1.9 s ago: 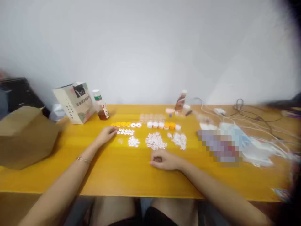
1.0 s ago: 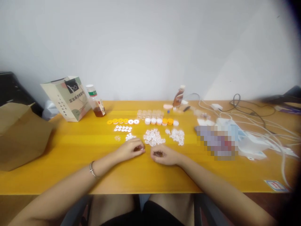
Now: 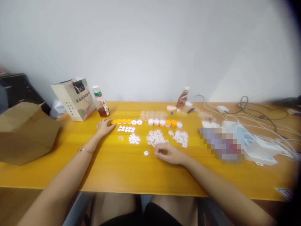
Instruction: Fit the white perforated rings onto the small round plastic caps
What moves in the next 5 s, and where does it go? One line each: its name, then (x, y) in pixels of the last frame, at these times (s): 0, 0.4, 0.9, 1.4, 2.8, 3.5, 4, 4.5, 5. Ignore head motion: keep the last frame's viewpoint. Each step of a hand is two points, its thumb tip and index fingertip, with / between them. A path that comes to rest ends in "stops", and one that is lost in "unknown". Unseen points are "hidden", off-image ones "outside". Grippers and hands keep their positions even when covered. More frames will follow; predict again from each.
orange round plastic cap: (113, 122) (117, 118) (146, 151) stops
left hand: (116, 124)/(113, 121) (118, 120)/(116, 117) (146, 156)/(150, 148) (146, 157)/(149, 149) (118, 137)/(120, 137) (136, 146)/(138, 146) (145, 152)/(145, 153) (144, 154)/(146, 154) (143, 156)/(148, 152)
right hand: (155, 154)/(159, 158) (155, 153)/(159, 157) (155, 151)/(159, 156) (155, 152)/(159, 156) (150, 143)/(150, 146) (150, 154)/(149, 148) (146, 157)/(146, 151) (145, 157)/(147, 151) (148, 156)/(146, 151)

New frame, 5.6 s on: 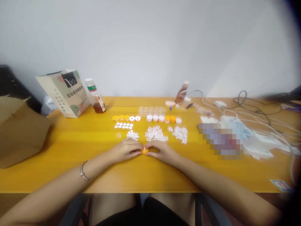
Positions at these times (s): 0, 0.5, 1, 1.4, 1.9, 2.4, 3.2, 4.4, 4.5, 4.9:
left hand: (141, 153)/(145, 150) (140, 153)/(145, 150) (139, 154)/(145, 152) (139, 155)/(144, 152) (141, 157)/(145, 154) (130, 137)/(134, 134) (138, 145)/(140, 143) (141, 151)/(145, 152) (140, 151)/(144, 152) (139, 156)/(146, 155)
right hand: (147, 154)/(145, 148) (147, 154)/(145, 149) (147, 154)/(145, 152) (148, 154)/(146, 153) (147, 154)/(147, 154) (147, 154)/(145, 153) (147, 154)/(147, 149) stops

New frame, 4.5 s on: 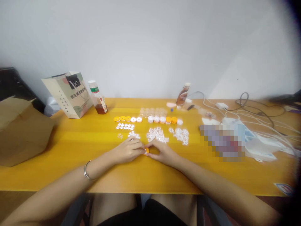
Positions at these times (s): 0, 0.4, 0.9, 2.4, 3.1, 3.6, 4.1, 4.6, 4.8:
left hand: (141, 152)/(146, 153) (141, 157)/(147, 156) (140, 158)/(147, 156) (132, 138)/(135, 137) (141, 150)/(144, 149) (141, 152)/(143, 152) (141, 152)/(143, 152) (140, 155)/(145, 154) (140, 156)/(144, 155)

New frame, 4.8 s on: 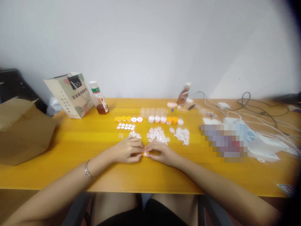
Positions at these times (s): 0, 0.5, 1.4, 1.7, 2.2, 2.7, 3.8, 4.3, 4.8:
orange round plastic cap: (146, 153) (146, 153) (146, 152) (147, 151) (147, 147) (150, 144) stops
left hand: (141, 156)/(145, 155) (140, 153)/(146, 152) (143, 151)/(145, 151) (146, 152)/(146, 152) (145, 149)/(147, 148) (147, 146)/(148, 144) (147, 144)/(147, 146) (147, 144)/(146, 146) (149, 145)/(146, 142)
right hand: (148, 156)/(145, 153) (149, 156)/(145, 150) (149, 155)/(146, 150) (148, 155)/(147, 151) (147, 149)/(147, 143) (150, 145)/(149, 140) (150, 142)/(153, 142) stops

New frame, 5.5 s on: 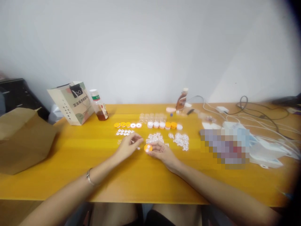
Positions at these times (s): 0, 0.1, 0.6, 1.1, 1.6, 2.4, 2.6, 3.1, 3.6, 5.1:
white round plastic cap: (150, 124) (150, 124) (151, 124) (139, 134) (143, 140) (147, 148) (147, 149) (146, 151) (145, 153) (146, 150)
left hand: (142, 139)/(141, 139) (142, 134)/(143, 134) (150, 125)/(152, 125) (138, 132)/(140, 129) (141, 141)/(144, 135) (144, 150)/(152, 144) (144, 150)/(154, 145) (140, 150)/(153, 149) (141, 153)/(152, 151) (144, 150)/(151, 148)

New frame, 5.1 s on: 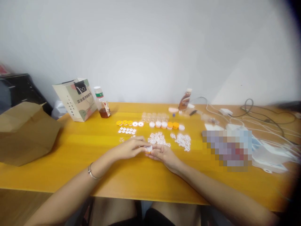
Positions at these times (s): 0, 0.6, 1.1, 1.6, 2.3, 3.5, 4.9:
white round plastic cap: (148, 149) (150, 146) (150, 147) (148, 148) (148, 154) (151, 159) (151, 159)
white perforated ring: hidden hidden hidden hidden hidden (161, 131) (148, 138)
left hand: (146, 149)/(153, 147) (146, 147)/(155, 142) (147, 149)/(155, 144) (149, 152)/(151, 146) (149, 160)/(152, 154) (148, 148)/(151, 145) (146, 137)/(145, 138)
right hand: (151, 151)/(147, 148) (151, 150)/(152, 142) (152, 151)/(152, 143) (151, 152)/(149, 146) (155, 156)/(155, 144) (161, 131)/(161, 134) (151, 141)/(151, 141)

